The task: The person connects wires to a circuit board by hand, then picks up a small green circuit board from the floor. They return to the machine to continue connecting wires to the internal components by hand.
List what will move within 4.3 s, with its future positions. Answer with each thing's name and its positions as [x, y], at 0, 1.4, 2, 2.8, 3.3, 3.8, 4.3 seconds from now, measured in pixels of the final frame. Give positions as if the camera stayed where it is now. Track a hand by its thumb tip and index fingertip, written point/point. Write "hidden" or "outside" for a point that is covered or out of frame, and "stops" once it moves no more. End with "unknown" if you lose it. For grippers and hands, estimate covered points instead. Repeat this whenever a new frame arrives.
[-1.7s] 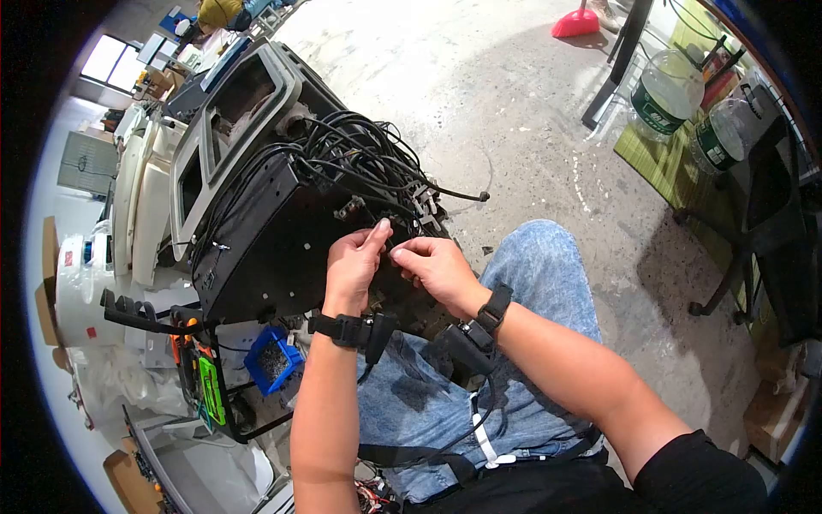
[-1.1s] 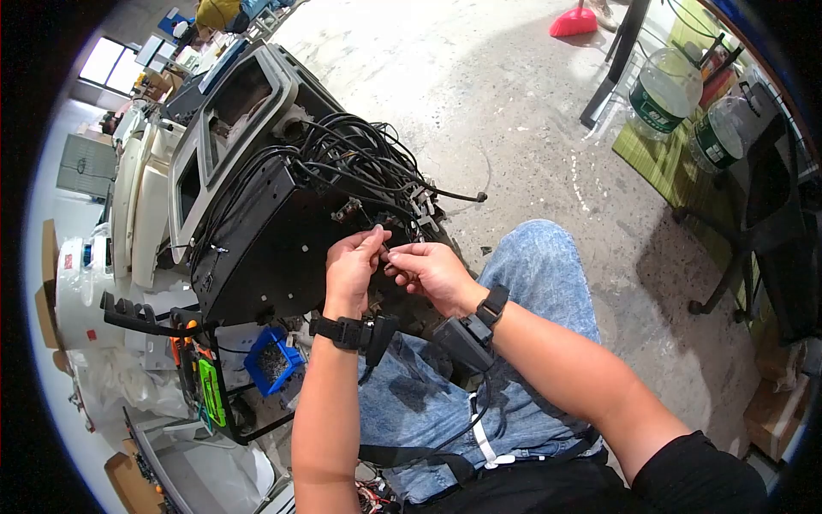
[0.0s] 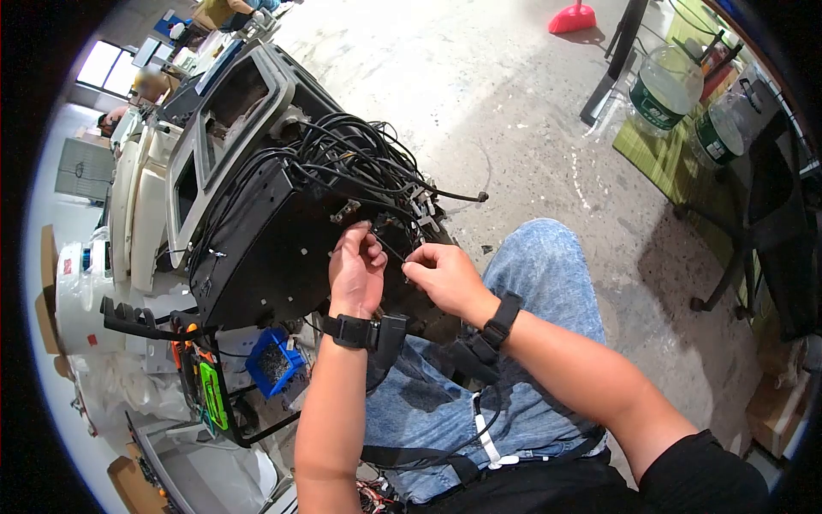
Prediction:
left hand: [362, 226]/[365, 227] [376, 225]/[385, 227] [369, 222]/[381, 226] [368, 220]/[382, 224] [378, 220]/[385, 232] [377, 224]/[385, 232] [378, 222]/[383, 239]
right hand: [410, 264]/[412, 265] [394, 248]/[392, 252] [392, 252]/[389, 253] [389, 252]/[381, 265] [391, 255]/[394, 255] [413, 235]/[396, 251] [395, 241]/[389, 255]

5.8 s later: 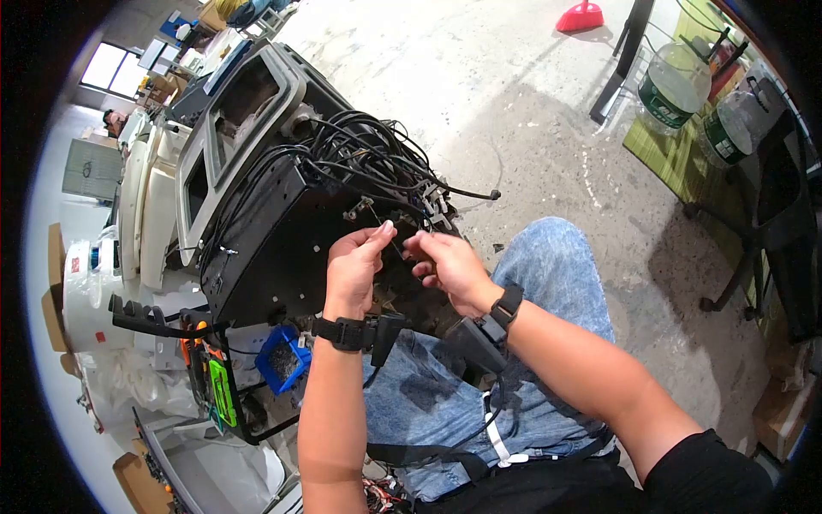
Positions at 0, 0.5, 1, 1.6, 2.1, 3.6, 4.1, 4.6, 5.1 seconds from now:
thin black hex key: [392, 240] [390, 238] [394, 238] [392, 235] [394, 232] [376, 250] stops
left hand: [390, 225]/[394, 233] [393, 224]/[396, 237] [390, 223]/[398, 233] [389, 223]/[399, 229] [379, 221]/[387, 217] [369, 240]/[376, 243] stops
right hand: [424, 230]/[411, 239] [403, 243]/[396, 259] [402, 249]/[393, 259] [406, 242]/[396, 248] [409, 248]/[402, 250] [385, 262]/[383, 265] stops

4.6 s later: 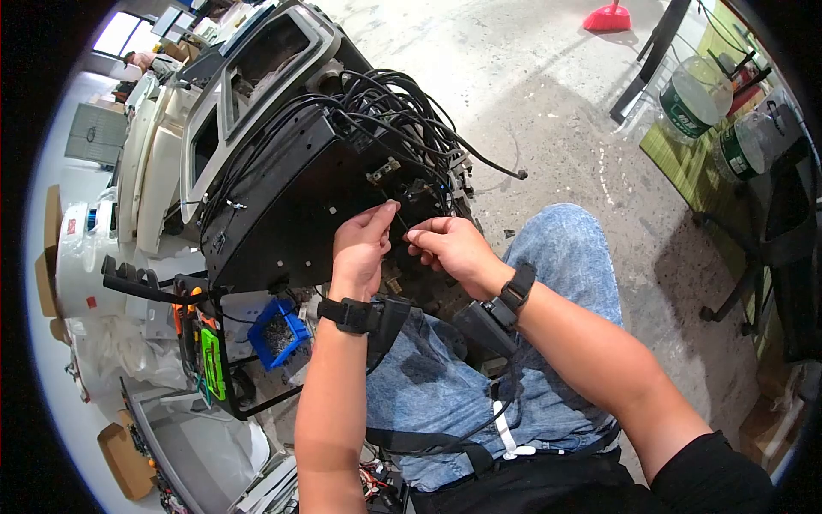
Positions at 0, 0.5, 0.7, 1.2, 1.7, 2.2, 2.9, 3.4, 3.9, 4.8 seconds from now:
right hand: [412, 236]/[407, 240] [411, 235]/[406, 239] [412, 235]/[403, 241] [404, 235]/[401, 249] [422, 215]/[416, 235] [405, 235]/[400, 242] [410, 232]/[400, 238] [414, 228]/[399, 242] [429, 220]/[411, 233] [413, 233]/[401, 239]

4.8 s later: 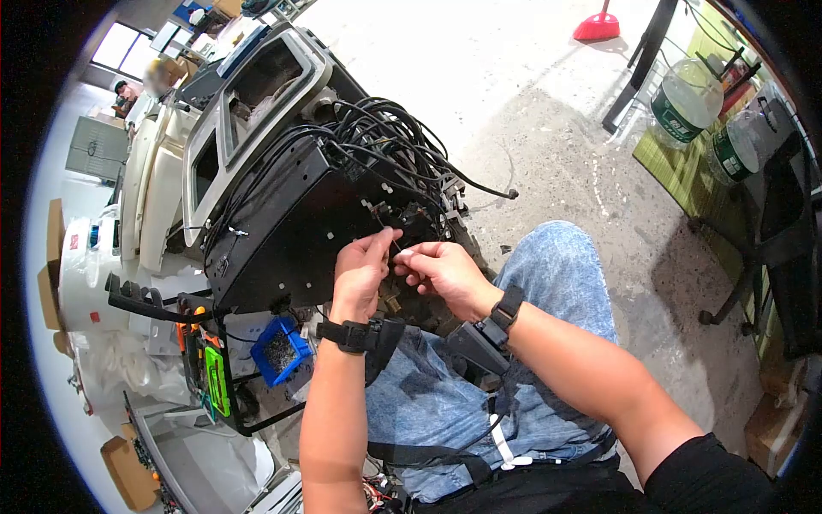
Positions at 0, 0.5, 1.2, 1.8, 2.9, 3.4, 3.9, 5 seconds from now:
left hand: [388, 229]/[401, 237] [365, 216]/[387, 218] [368, 213]/[384, 215] [364, 213]/[376, 224] [361, 217]/[378, 221] stops

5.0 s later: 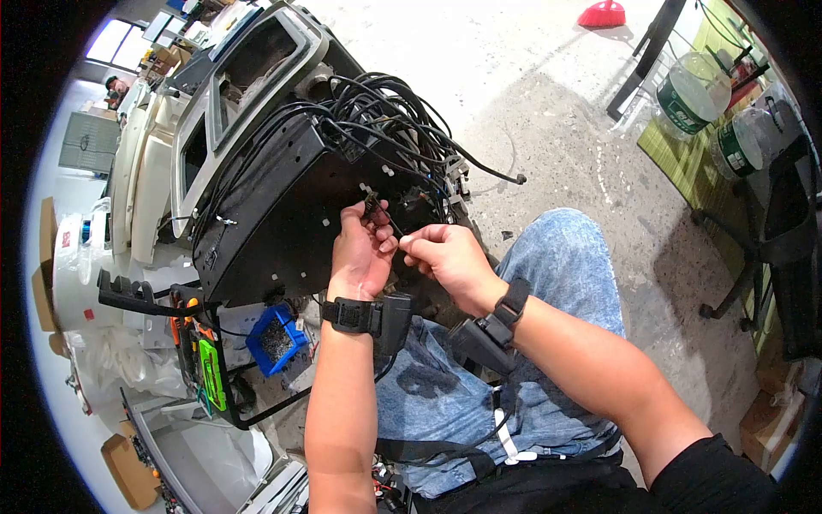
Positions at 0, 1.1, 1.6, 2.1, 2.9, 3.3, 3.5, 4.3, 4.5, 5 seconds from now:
thin black hex key: [392, 224] [386, 230] [398, 268] [330, 316] [331, 311] [342, 329] [334, 353] [301, 383] [303, 368] [310, 388]
small green circuit board: [371, 206] [369, 213] [359, 260] [341, 327] [351, 343] [359, 355] [353, 373] [320, 423] [336, 442] [369, 469]
left hand: [360, 204]/[382, 207] [358, 207]/[379, 210] [345, 258]/[367, 255] [329, 327]/[347, 325] [342, 341]/[355, 341] [351, 359]/[363, 342] [350, 376]/[361, 359] [321, 434]/[328, 426] [336, 449]/[341, 445] [366, 471]/[373, 471]
right hand: [406, 243]/[401, 249] [393, 254]/[397, 250] [416, 303]/[419, 292] [365, 344]/[357, 323] [367, 341]/[363, 332] [361, 343]/[375, 344] [354, 369]/[370, 373] [319, 394]/[336, 398] [325, 380]/[341, 386] [327, 394]/[344, 399]

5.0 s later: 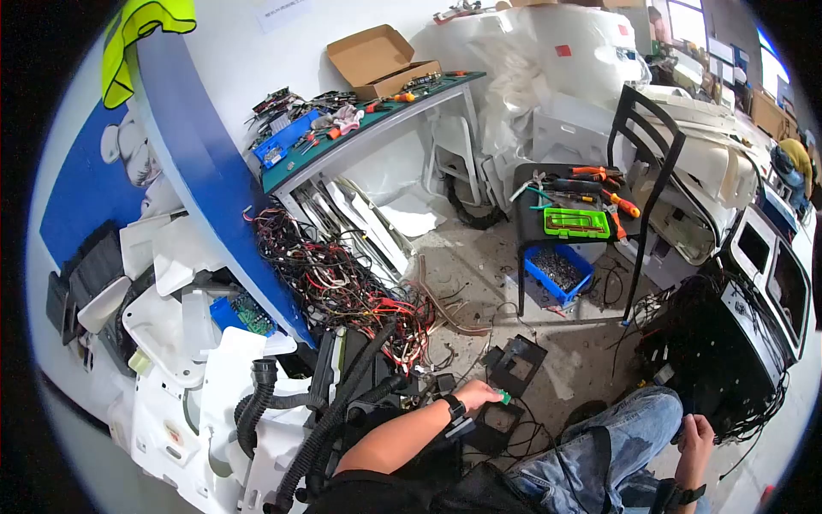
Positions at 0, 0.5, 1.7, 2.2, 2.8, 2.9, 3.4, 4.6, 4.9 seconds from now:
thin black hex key: [692, 400] [687, 407] [684, 419] [681, 430] [689, 434] [696, 430] [711, 439] stops
left hand: [502, 395]/[495, 399] [502, 391]/[496, 394] [510, 340]/[513, 346] [551, 316]/[551, 319] [622, 329]/[620, 332] [652, 337]/[648, 340] [719, 413]/[713, 411] [720, 434]/[715, 436] [721, 432]/[715, 435]
right hand: [692, 414]/[685, 424] [685, 425]/[679, 432] [679, 435]/[673, 446] [678, 443]/[671, 452] [684, 447]/[675, 448] [689, 444]/[680, 445] [702, 447]/[698, 442] stops

